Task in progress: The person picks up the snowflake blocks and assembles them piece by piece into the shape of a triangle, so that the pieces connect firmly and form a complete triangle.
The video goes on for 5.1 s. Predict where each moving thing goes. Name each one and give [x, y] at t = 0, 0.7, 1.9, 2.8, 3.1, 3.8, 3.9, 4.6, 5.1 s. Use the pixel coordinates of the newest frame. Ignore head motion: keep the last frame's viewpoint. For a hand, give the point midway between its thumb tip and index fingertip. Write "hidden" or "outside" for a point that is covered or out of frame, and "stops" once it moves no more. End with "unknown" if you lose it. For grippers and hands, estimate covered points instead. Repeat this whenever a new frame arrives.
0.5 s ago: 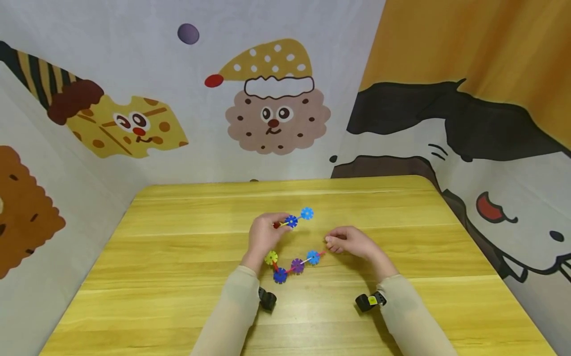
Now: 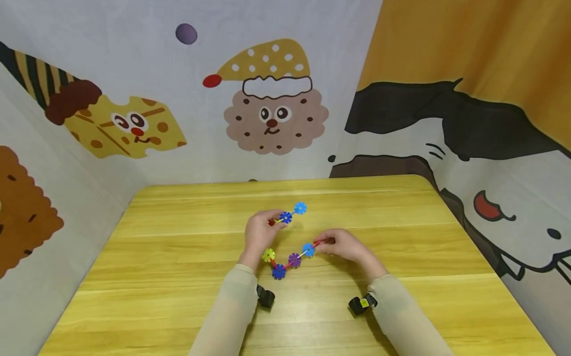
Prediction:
multicolored snowflake block assembly: [286, 245] [285, 244] [294, 245] [293, 246] [293, 245] [295, 246] stops
right hand: [318, 246] [312, 233] [304, 219] [297, 224] [298, 223] [298, 222] [299, 223] [298, 221] [303, 222]

